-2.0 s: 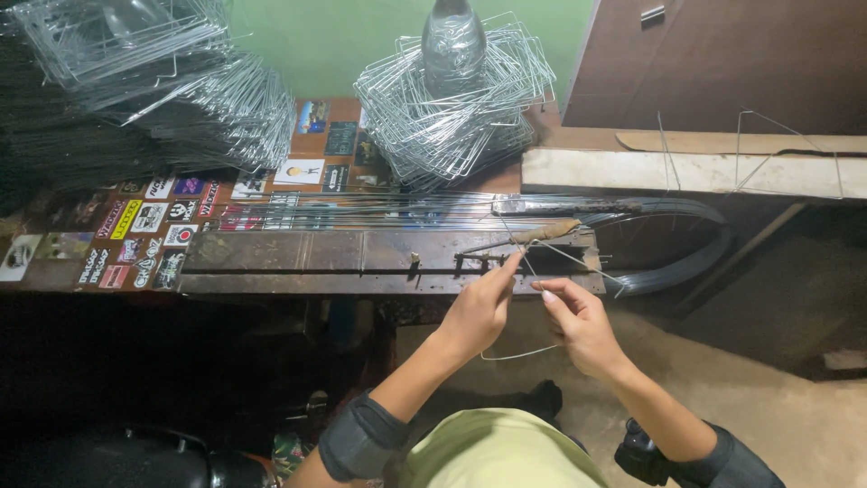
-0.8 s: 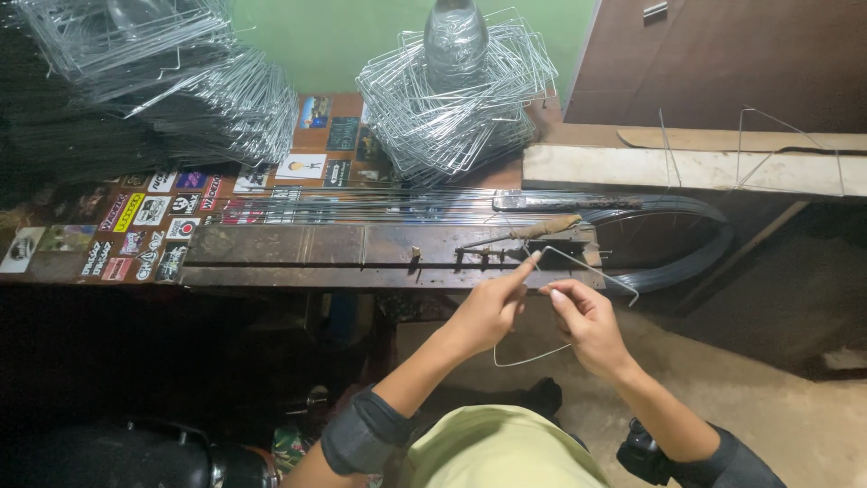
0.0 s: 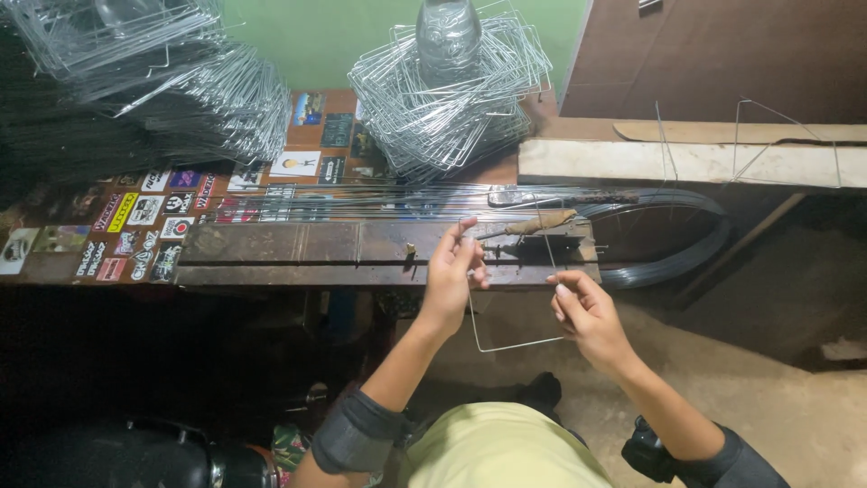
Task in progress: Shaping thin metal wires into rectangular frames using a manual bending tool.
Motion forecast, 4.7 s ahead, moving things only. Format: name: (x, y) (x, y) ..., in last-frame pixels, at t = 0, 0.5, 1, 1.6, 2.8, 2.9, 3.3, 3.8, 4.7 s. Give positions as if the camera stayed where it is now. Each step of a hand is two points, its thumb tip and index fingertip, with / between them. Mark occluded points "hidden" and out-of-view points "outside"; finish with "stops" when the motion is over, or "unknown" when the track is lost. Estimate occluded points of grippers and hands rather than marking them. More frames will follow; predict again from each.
rectangular bent wire frame: (518, 287) (505, 292) (499, 289) (511, 294) (520, 274) (521, 274) (537, 289) (529, 282) (530, 262)
left hand: (471, 240)/(477, 222) (457, 230)/(457, 252) (436, 219)/(439, 237) (465, 240)/(475, 246) (447, 243)/(459, 243) (450, 238)/(464, 238) (467, 248)/(478, 257) (468, 248)/(485, 249) (449, 248)/(461, 243)
right hand: (561, 291)/(551, 284) (555, 299)/(543, 294) (556, 295)/(547, 289) (561, 296)/(550, 293) (587, 278)/(578, 285) (593, 281)/(584, 289) (629, 301)/(610, 303) (592, 281)/(581, 289) (619, 274)/(607, 247)

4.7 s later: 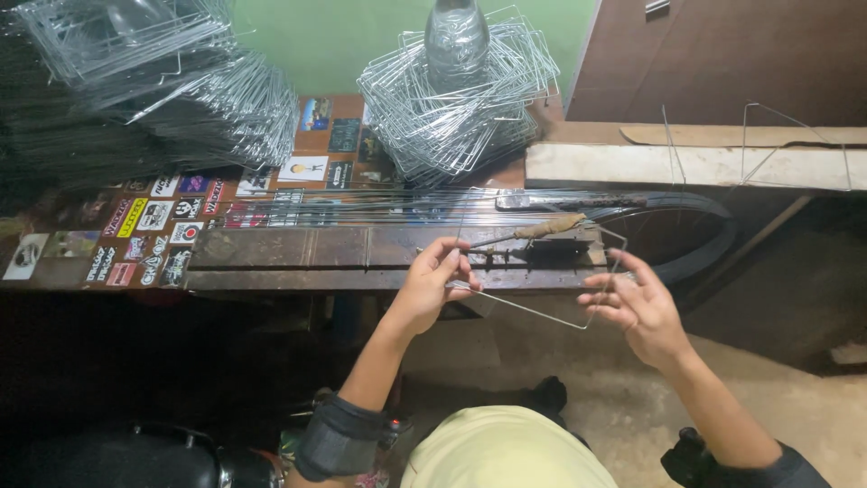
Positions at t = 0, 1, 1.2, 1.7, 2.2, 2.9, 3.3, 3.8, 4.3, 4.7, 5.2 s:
rectangular bent wire frame: (538, 266) (534, 288) (535, 286) (539, 285) (554, 275) (553, 312) (540, 306) (530, 310) (532, 300) (537, 278) (530, 223)
left hand: (457, 252)/(469, 247) (445, 250)/(455, 251) (467, 281)/(478, 279) (468, 261)/(480, 263) (465, 265)/(476, 263) (477, 293)/(498, 280) (476, 269)/(493, 260) (463, 283)/(482, 281) (473, 257)/(481, 240) (467, 253)/(474, 237) (439, 229)/(442, 215)
right hand: (627, 278)/(615, 251) (612, 274)/(604, 297) (598, 277)/(595, 300) (613, 276)/(594, 289) (638, 266)/(619, 251) (599, 287)/(585, 290) (596, 295)/(583, 295) (600, 295)/(587, 295) (594, 292)/(581, 293) (603, 283)/(591, 279) (600, 260)/(597, 221)

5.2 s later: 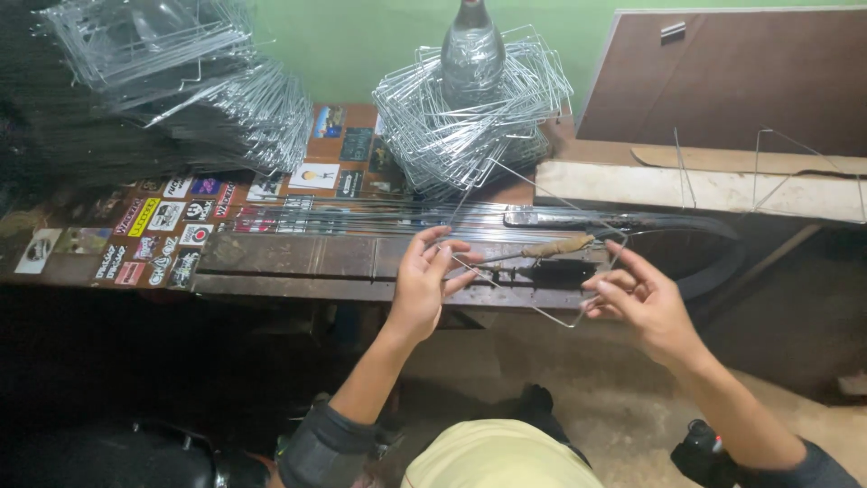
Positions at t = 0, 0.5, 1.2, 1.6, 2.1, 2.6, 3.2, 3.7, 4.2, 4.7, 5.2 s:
rectangular bent wire frame: (536, 244) (541, 89) (493, 63) (498, 72) hidden hidden hidden hidden hidden hidden hidden
straight metal wire: hidden hidden hidden hidden hidden hidden hidden hidden hidden (508, 222) (525, 276)
left hand: (445, 246)/(449, 230) (445, 131)/(437, 107) (450, 117)/(426, 95) (445, 204)/(439, 181) (468, 257)/(453, 243) (463, 258)/(447, 247) (465, 269)/(449, 246) (457, 273)/(445, 249) (454, 275)/(445, 248) (454, 264)/(430, 231) (398, 273)/(386, 246)
right hand: (606, 286)/(605, 246) (656, 91)/(644, 66) (563, 61)/(557, 39) (580, 130)/(577, 96) (580, 242)/(566, 236) (594, 245)/(567, 242) (593, 234)/(591, 230) (593, 224)/(591, 219) (608, 236)/(590, 220) (644, 231)/(632, 216) (711, 292)/(699, 277)

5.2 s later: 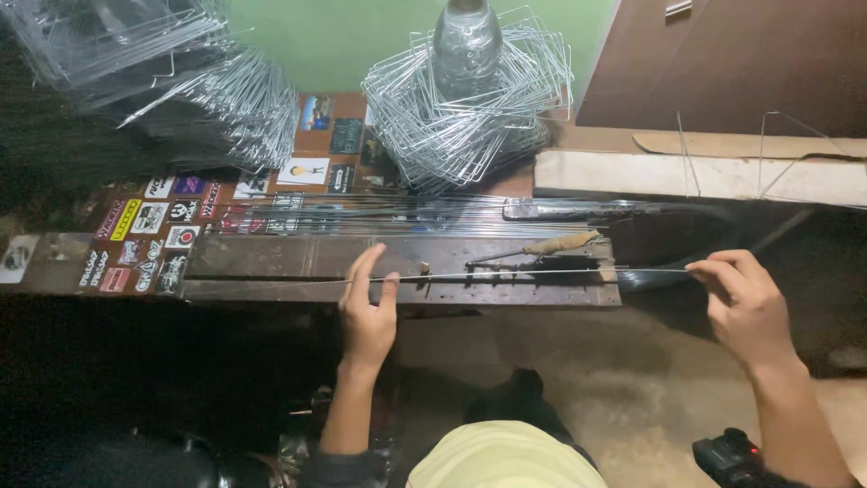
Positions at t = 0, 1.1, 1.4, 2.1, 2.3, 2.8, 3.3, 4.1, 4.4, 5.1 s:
straight metal wire: (522, 272) (618, 262) (615, 261) (620, 259) (623, 258) (609, 261) (610, 264) (614, 262) (584, 262) (567, 262)
bending tool with tan wrapped handle: (547, 247) (547, 247) (547, 247) (547, 247) (547, 247) (547, 247) (547, 247) (613, 217) (680, 220) (625, 214)
left hand: (392, 274)/(378, 247) (467, 278)/(463, 256) (491, 288)/(476, 254) (490, 296)/(464, 254) (489, 296)/(465, 254) (489, 293)/(460, 257) stops
right hand: (708, 282)/(696, 268) (646, 273)/(641, 263) (644, 273)/(640, 263) (667, 266)/(659, 256) (667, 264)/(661, 256) (640, 268)/(636, 260) (587, 254)/(575, 221) (606, 223)/(596, 206) (684, 224)/(700, 215) (632, 209)/(644, 211)

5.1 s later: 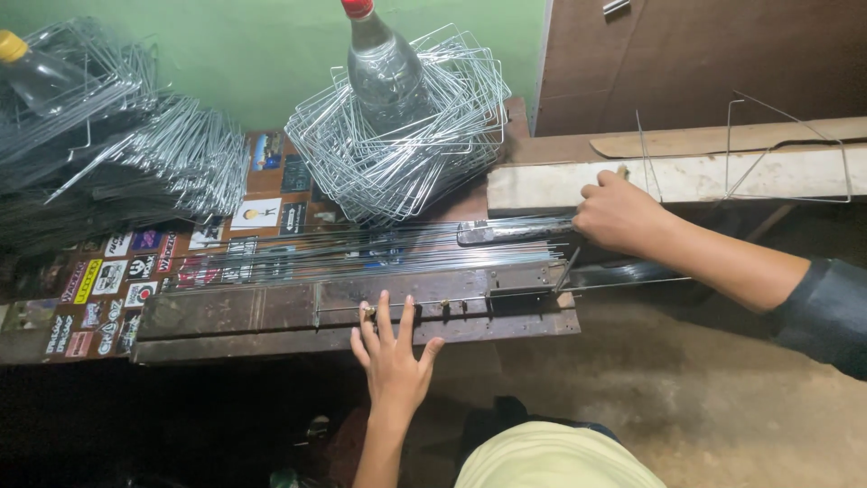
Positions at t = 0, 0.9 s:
bending tool with tan wrapped handle: (587, 233) (558, 226)
right hand: (591, 229)/(603, 230) (556, 222)/(562, 221)

